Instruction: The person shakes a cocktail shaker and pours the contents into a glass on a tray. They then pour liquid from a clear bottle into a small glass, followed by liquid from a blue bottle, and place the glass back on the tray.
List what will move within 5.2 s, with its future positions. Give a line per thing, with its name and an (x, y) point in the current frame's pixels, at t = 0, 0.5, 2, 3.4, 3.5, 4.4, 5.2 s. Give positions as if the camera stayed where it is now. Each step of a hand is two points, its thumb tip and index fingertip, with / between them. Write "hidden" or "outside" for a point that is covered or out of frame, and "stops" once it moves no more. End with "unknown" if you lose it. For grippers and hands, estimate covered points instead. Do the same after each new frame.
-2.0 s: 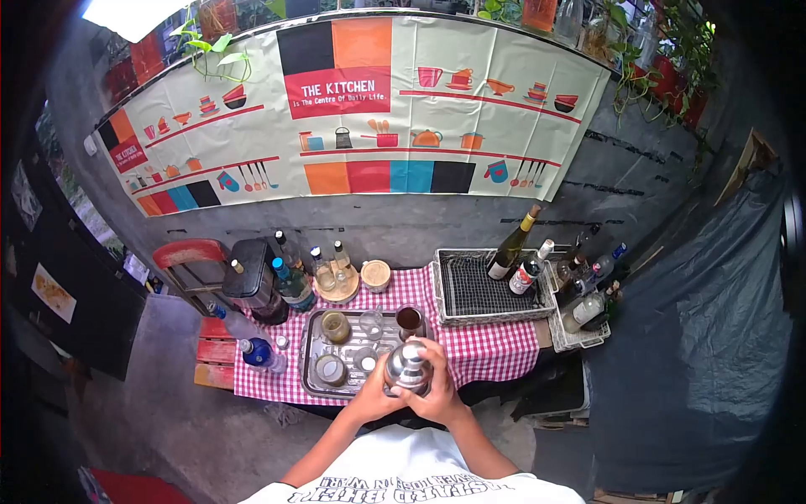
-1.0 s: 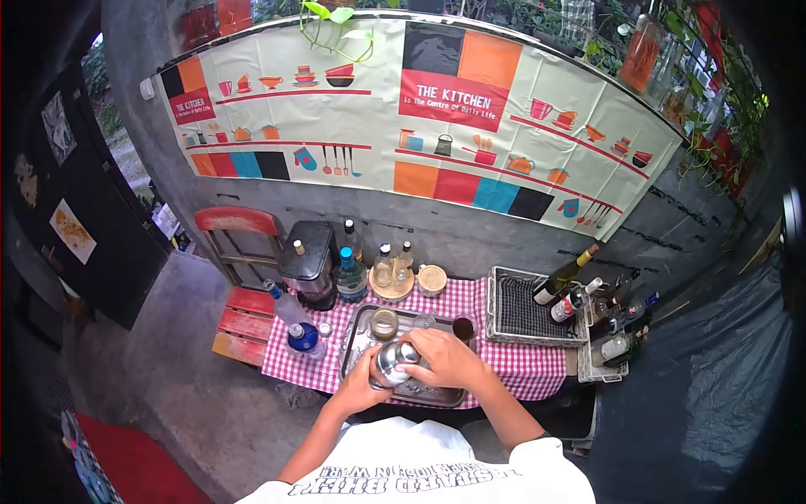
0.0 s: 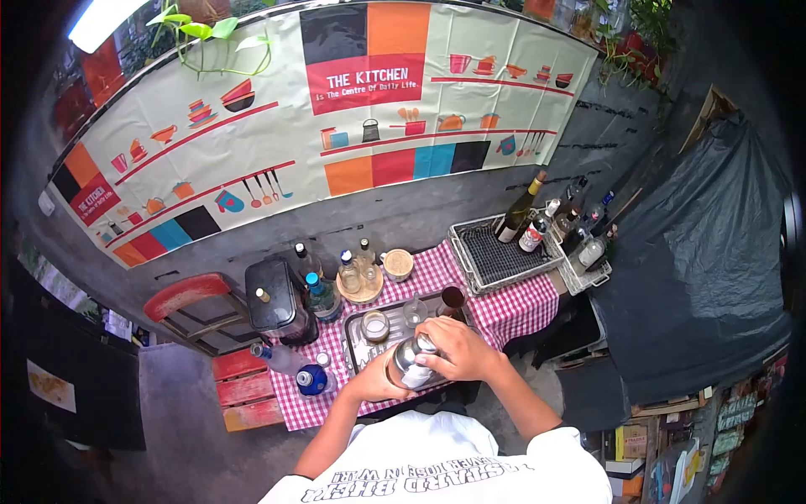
steel cocktail shaker cup: (405, 370) (486, 337) (531, 334) (542, 314) (539, 317) (494, 332) (483, 349)
steel shaker strainer lid: (417, 357) (491, 322) (544, 319) (552, 301) (551, 304) (497, 320) (481, 334)
small steel shaker cap: (427, 344) (487, 309) hidden hidden hidden (512, 267) (504, 302)
left hand: (411, 393)/(418, 347) (495, 361)/(482, 317) (547, 345)/(519, 305) (561, 323)/(534, 286) (558, 328)/(528, 288) (516, 351)/(482, 301) (504, 355)/(463, 328)
right hand: (419, 361)/(422, 336) (504, 319)/(497, 299) (555, 305)/(553, 297) (558, 286)/(555, 279) (558, 288)/(556, 282) (518, 276)/(510, 257) (508, 311)/(507, 296)

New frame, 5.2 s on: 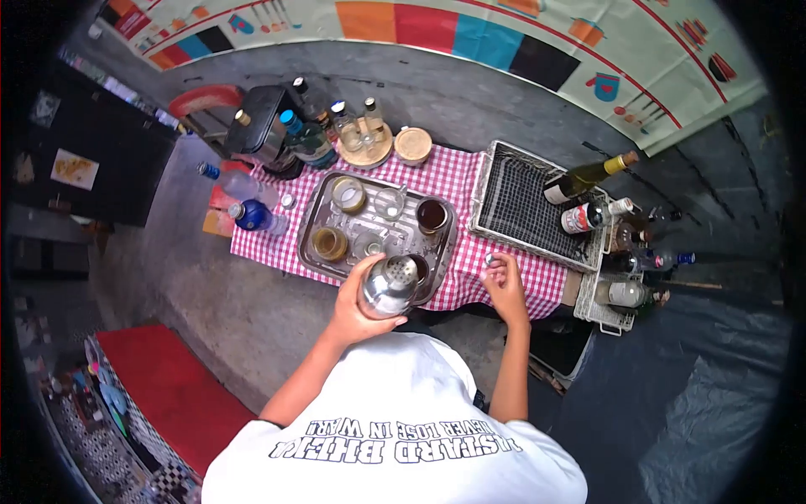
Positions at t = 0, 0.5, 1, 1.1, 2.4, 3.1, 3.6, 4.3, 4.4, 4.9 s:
steel cocktail shaker cup: (383, 296) (406, 273) (377, 247) (377, 245) (397, 245) stops
steel shaker strainer lid: (395, 277) (415, 253) (382, 220) (380, 219) (389, 214) stops
left hand: (403, 322)/(379, 256) (417, 307)/(397, 235) (319, 231)/(323, 205) (312, 219)/(314, 199) (317, 225)/(318, 199) (321, 232)/(322, 201) (319, 247)/(323, 208) stops
right hand: (477, 276)/(492, 259) (384, 294)/(432, 236) (364, 252)/(389, 203) (366, 249)/(387, 200) (376, 235)/(397, 192) stops

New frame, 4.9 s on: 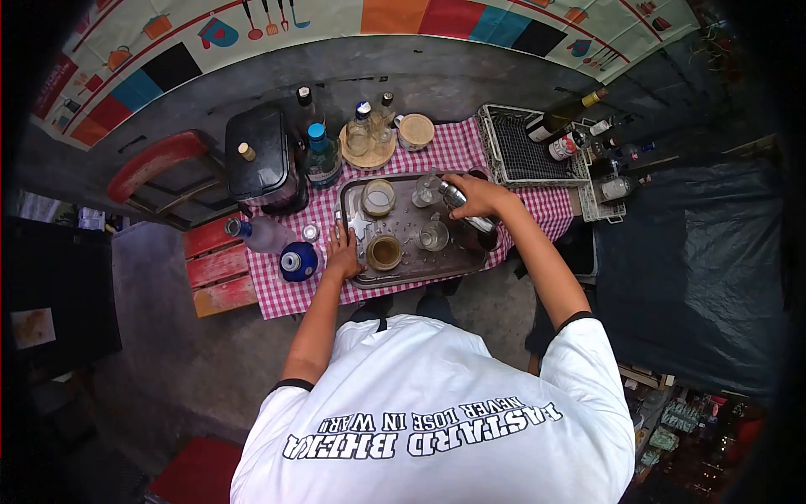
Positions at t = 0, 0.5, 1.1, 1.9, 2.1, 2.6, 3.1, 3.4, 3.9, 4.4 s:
steel cocktail shaker cup: (475, 217) (496, 208) (477, 207) (462, 201) (466, 196) (469, 194) (472, 194) (467, 194) (489, 221) (491, 241)
steel shaker strainer lid: (452, 194) (467, 189) (447, 189) (432, 188) (437, 183) (440, 181) (443, 181) (440, 181) (482, 189) (489, 218)
right hand: (454, 217)/(444, 178) (473, 212)/(458, 168) (453, 211)/(437, 175) (441, 211)/(429, 180) (447, 206)/(432, 177) (451, 205)/(436, 177) (452, 204)/(438, 175) (447, 202)/(434, 172) (478, 219)/(481, 162) (539, 219)/(534, 181)

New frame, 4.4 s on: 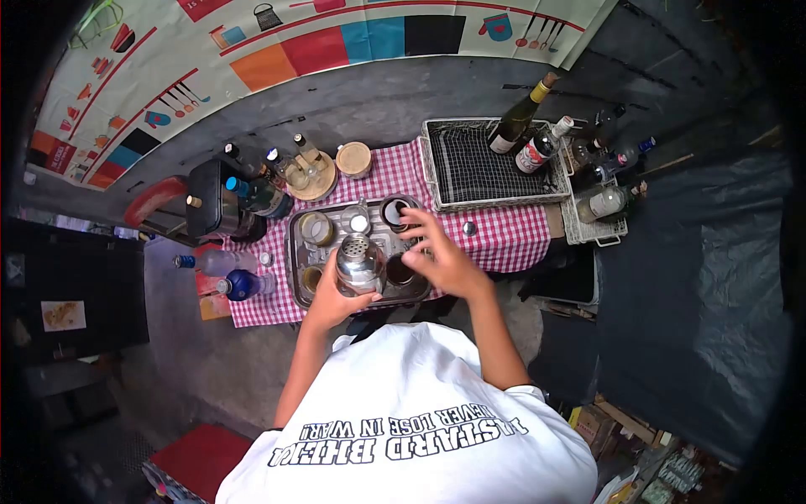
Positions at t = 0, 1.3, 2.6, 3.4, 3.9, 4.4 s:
steel cocktail shaker cup: (359, 281) (356, 307) (229, 340) (272, 350) (365, 279) (446, 274)
steel shaker strainer lid: (358, 257) (373, 281) (257, 320) (299, 337) (390, 254) (449, 254)
small steel shaker cap: (470, 229) (378, 261) hidden hidden (409, 239) (464, 241)
left hand: (377, 295)/(357, 246) (387, 318)/(351, 266) (249, 358)/(267, 300) (284, 376)/(317, 316) (398, 292)/(354, 237) (462, 295)/(431, 240)
right hand: (404, 260)/(408, 213) (384, 287)/(371, 243) (228, 316)/(238, 302) (269, 336)/(274, 321) (375, 304)/(381, 216) (443, 284)/(442, 236)

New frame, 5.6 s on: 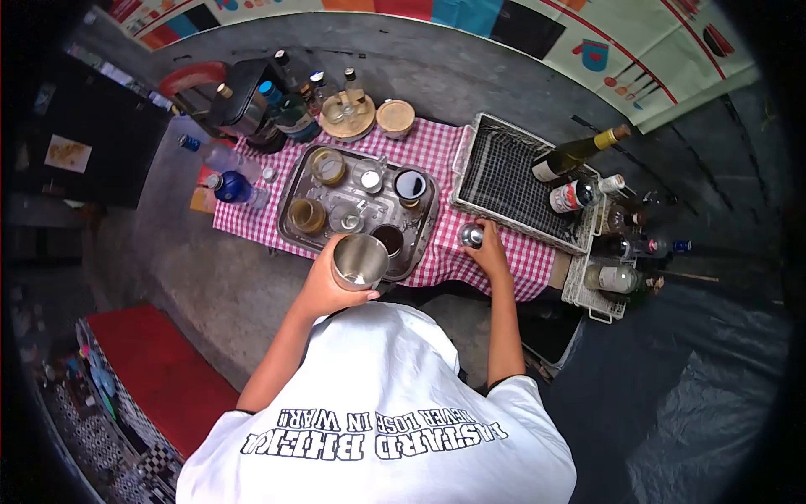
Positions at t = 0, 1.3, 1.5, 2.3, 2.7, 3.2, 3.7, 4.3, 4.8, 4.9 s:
steel cocktail shaker cup: (359, 263) (279, 167) (301, 180) (288, 185) stops
small clear shot glass: (258, 199) (258, 199) (258, 199) (256, 201) (204, 209) (253, 218) (264, 218) (264, 206) (250, 198) (258, 206)
frosted clear bottle with blue neck: (220, 157) (220, 157) (220, 157) (220, 157) (220, 157) (220, 157) (221, 157) (189, 154) (153, 172) (159, 172)
left hand: (378, 297)/(357, 236) (189, 198)/(185, 177) (212, 206)/(211, 194) (237, 208)/(236, 188) (171, 214)/(171, 187) (175, 176)/(180, 156) (218, 144)/(215, 143) (185, 118)/(182, 129) (176, 193)/(183, 183) (187, 206)/(194, 192)
right hand: (464, 248)/(478, 222) (261, 183)/(270, 143) (288, 194)/(296, 160) (277, 198)/(292, 159) (181, 232)/(185, 193) (204, 222)/(214, 197) (213, 217)/(228, 197) (210, 205)/(227, 182) (197, 212)/(204, 173) (204, 223)/(208, 181)

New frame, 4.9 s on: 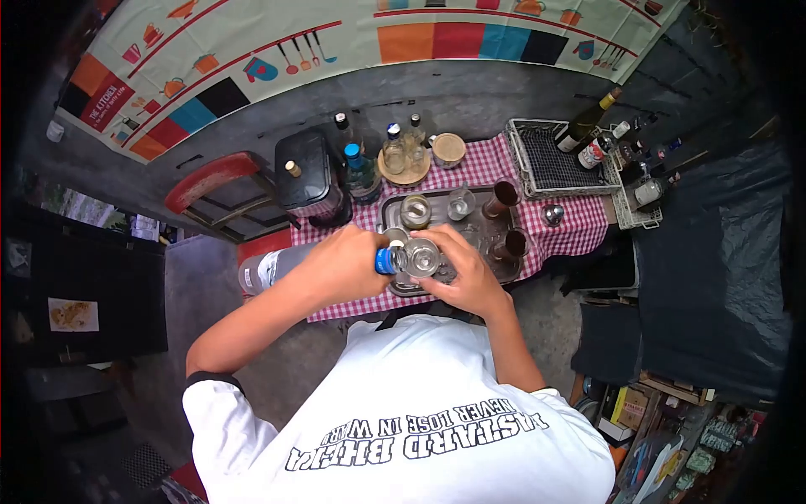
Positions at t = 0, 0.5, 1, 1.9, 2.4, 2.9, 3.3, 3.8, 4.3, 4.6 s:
small clear shot glass: (421, 257) (526, 253) (553, 253) (555, 260) (546, 262) (532, 257) (479, 250) (407, 246) (400, 250) (399, 251)
frosted clear bottle with blue neck: (283, 267) (375, 252) (418, 256) (415, 265) (403, 268) (396, 276) (331, 289) (268, 240) (286, 241) (292, 242)
left hand: (386, 275)/(380, 260) (483, 263)/(462, 254) (516, 265)/(499, 259) (515, 274)/(501, 265) (505, 275)/(490, 267) (495, 273)/(481, 267) (394, 236)/(375, 249) (248, 199)/(250, 220) (271, 212)/(273, 230) (282, 212)/(282, 230)
right hand: (419, 282)/(415, 236) (511, 274)/(514, 235) (540, 273)/(540, 237) (538, 277)/(541, 245) (530, 281)/(533, 246) (516, 277)/(518, 240) (466, 271)/(469, 230) (403, 264)/(409, 227) (402, 265)/(404, 233) (401, 265)/(403, 234)

